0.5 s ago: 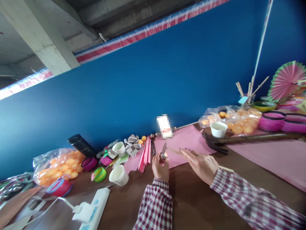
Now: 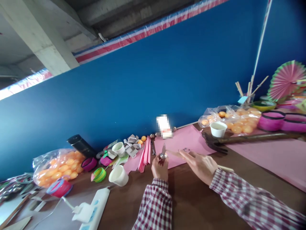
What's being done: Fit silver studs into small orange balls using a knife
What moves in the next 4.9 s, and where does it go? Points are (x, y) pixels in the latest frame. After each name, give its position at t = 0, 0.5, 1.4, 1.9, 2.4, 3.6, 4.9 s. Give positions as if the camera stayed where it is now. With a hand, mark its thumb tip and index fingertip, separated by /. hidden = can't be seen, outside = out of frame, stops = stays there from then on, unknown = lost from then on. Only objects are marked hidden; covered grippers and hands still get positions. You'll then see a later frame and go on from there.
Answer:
small wooden-handled hammer: (178, 155) (179, 152) (178, 153) (179, 150) (179, 150) (180, 149) (199, 147)
orange ball with silver studs: (162, 157) (162, 156) (161, 155) (161, 153) (160, 153) (161, 152) (168, 154)
right hand: (188, 158)/(181, 149) (188, 157)/(181, 148) (187, 157)/(181, 148) (188, 156)/(182, 147) (188, 157)/(181, 147) (189, 155)/(182, 146) (198, 146)/(194, 144)

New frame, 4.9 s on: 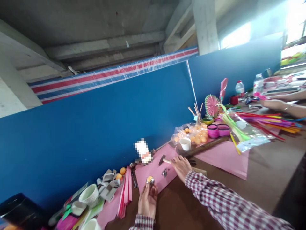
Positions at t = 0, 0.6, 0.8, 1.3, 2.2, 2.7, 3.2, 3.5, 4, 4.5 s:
small wooden-handled hammer: (174, 164) (178, 166) (182, 166) stops
orange ball with silver studs: (150, 181) (151, 182) (153, 182) (157, 181) (158, 181) (157, 181) (157, 182) (158, 182) stops
left hand: (150, 185)/(149, 182) (149, 184)/(148, 183) (151, 183)/(148, 179) (157, 184)/(152, 176) (157, 183)/(154, 178) (157, 184)/(155, 178) (159, 184)/(155, 178) (159, 184)/(157, 178) (160, 186)/(158, 179) (161, 187)/(159, 179)
right hand: (174, 164)/(171, 162) (170, 167)/(169, 171) (169, 168)/(169, 171) (162, 178)/(163, 180) (160, 181)/(162, 183) (161, 180)/(163, 184) (161, 182)/(162, 184) (162, 183)/(162, 184) (163, 183)/(165, 186) (163, 184)/(166, 185)

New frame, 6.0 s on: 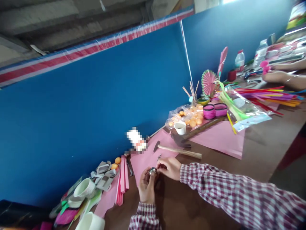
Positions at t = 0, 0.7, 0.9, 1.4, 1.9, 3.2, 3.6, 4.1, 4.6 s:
small wooden-handled hammer: (177, 151) (164, 151) (156, 162) (151, 167) (151, 171) (167, 152) (170, 152) (175, 153) (175, 153)
orange ball with silver studs: (153, 171) (141, 174) (138, 175) (138, 175) (138, 176) (151, 172) stops
left hand: (152, 173)/(149, 168) (143, 175)/(138, 170) (142, 175)/(136, 171) (142, 175)/(137, 170) (142, 175)/(137, 170) (155, 175)/(149, 168) stops
right hand: (158, 168)/(158, 167) (169, 153)/(164, 149) (161, 163)/(158, 160) (163, 167)/(151, 162) (163, 168)/(151, 163) (163, 157)/(163, 158) (162, 158)/(160, 160) (162, 156)/(162, 158) (165, 158)/(163, 161)

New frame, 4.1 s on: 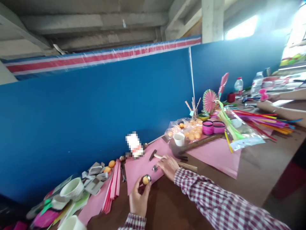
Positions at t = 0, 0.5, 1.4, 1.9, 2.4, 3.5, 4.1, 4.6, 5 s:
right hand: (159, 165)/(159, 167) (161, 167)/(160, 170) (159, 167)/(158, 169) (154, 170)/(154, 171) (152, 176)/(152, 177) (152, 177)/(152, 180) stops

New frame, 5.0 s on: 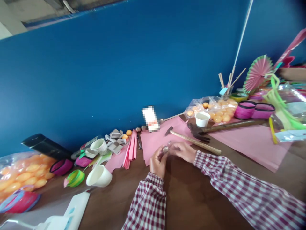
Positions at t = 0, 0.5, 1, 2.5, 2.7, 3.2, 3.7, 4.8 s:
small wooden-handled hammer: (192, 141) (192, 141) (192, 141) (183, 137) (177, 137) (167, 142) (166, 146) (165, 145)
orange ball with silver studs: (165, 149) (166, 150) (166, 151) (154, 149) (152, 147) stops
left hand: (168, 153)/(165, 145) (169, 154)/(167, 146) (169, 154)/(166, 146) (151, 148)/(151, 145) (149, 148)/(148, 144) (148, 148)/(145, 144) (149, 148)/(146, 145) (150, 148)/(147, 144)
right hand: (169, 151)/(169, 153) (170, 152)/(171, 153) (169, 153)/(171, 153) (188, 137)/(181, 134) (180, 140)/(176, 134) (176, 147)/(169, 139) (174, 149)/(168, 141) (175, 149)/(168, 141)

